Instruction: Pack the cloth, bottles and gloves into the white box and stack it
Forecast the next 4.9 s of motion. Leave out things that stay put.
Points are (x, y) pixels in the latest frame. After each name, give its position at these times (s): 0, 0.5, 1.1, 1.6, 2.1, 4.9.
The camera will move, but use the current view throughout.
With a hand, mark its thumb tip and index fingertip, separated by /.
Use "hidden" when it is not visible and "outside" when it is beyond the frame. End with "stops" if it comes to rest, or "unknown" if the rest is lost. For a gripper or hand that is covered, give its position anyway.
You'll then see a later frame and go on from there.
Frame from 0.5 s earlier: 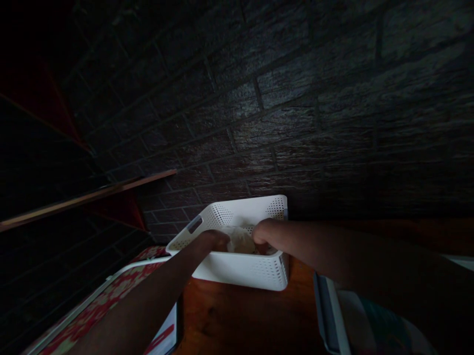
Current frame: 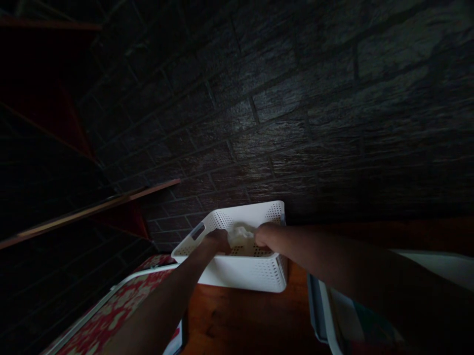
white spray nozzle with dip tube: hidden (264, 208) (409, 188) (463, 119) (446, 152) outside
left hand: (231, 248)/(228, 242) (238, 238)/(235, 232) (347, 194)/(331, 162) (401, 174)/(406, 178) (428, 184)/(412, 182) unknown

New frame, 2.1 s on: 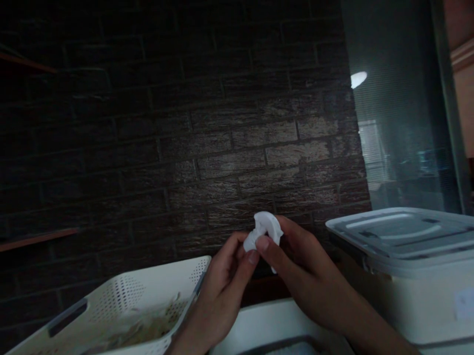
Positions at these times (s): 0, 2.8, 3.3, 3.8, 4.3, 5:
white spray nozzle with dip tube: (263, 232) (263, 252) (256, 253) (249, 250) (259, 247) (258, 274)
right hand: (261, 244)/(255, 237) (256, 294)/(252, 217) (257, 288)/(253, 216) (276, 234)/(247, 215) (255, 278)/(252, 214) (262, 308)/(245, 235)

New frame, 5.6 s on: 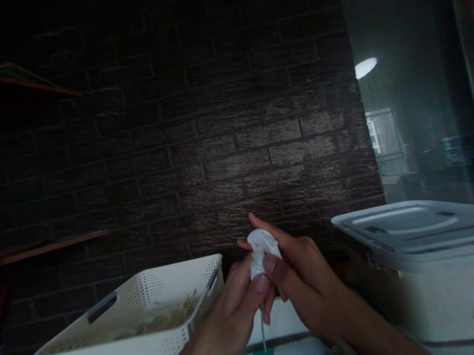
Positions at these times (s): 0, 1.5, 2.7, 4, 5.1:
white spray nozzle with dip tube: (262, 251) (273, 254) (273, 255) (285, 250) (261, 233)
left hand: (264, 273)/(281, 282) (276, 278)/(282, 280) (278, 273)/(279, 283) (294, 272)/(290, 254) (269, 249)/(262, 235)
right hand: (261, 261)/(247, 219) (279, 241)/(262, 233) (281, 230)/(265, 233) (288, 231)/(264, 225) (279, 228)/(264, 214)

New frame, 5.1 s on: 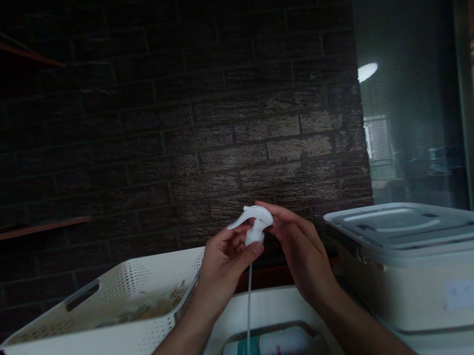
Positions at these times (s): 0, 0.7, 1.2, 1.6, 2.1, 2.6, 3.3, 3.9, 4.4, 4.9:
white spray nozzle with dip tube: (256, 224) (264, 230) (272, 229) (277, 237) (264, 239) (258, 260) (285, 306) outside stops
left hand: (262, 240)/(256, 227) (254, 237)/(275, 255) (260, 237)/(272, 241) (275, 254)/(275, 240) (256, 241)/(267, 235) (268, 268)/(275, 258) (276, 312)/(292, 298) (274, 330)/(285, 335) (272, 331)/(284, 340) (269, 337)/(268, 350)
right hand: (274, 219)/(260, 206) (261, 219)/(256, 208) (265, 215)/(268, 211) (267, 221)/(263, 220) (264, 226)/(260, 223) (263, 258)/(263, 261) (294, 309)/(318, 323) outside outside outside

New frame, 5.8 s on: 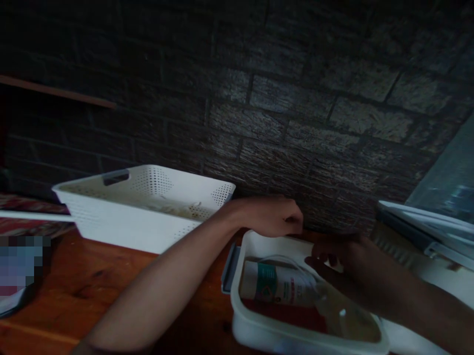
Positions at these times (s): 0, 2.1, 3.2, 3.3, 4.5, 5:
clear pump soap bottle: hidden (161, 197) (365, 154) (362, 154) (363, 179) (370, 177)
left hand: (300, 231)/(297, 240) (159, 203)/(159, 199) (349, 150)/(324, 145) (348, 153)/(323, 145) (352, 214)/(328, 149) (334, 187)/(316, 149)
right hand: (312, 261)/(317, 270) (161, 201)/(164, 200) (365, 161)/(329, 158) (371, 161)/(331, 157) (373, 185)/(339, 164) (346, 211)/(348, 158)

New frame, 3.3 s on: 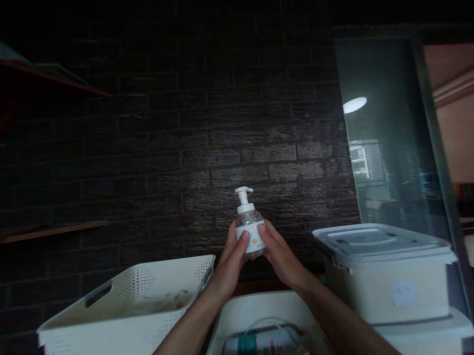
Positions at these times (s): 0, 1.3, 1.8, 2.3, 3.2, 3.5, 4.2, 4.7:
clear pump soap bottle: (250, 229) (257, 241) stops
left hand: (248, 227)/(248, 217) (263, 264)/(246, 222) (245, 251)/(241, 224) unknown
right hand: (261, 227)/(250, 226) (271, 239)/(257, 228) (252, 265)/(253, 227) (267, 243)/(255, 228) (266, 244)/(255, 229) (265, 244)/(255, 229) (267, 240)/(256, 227) (268, 240)/(256, 228)

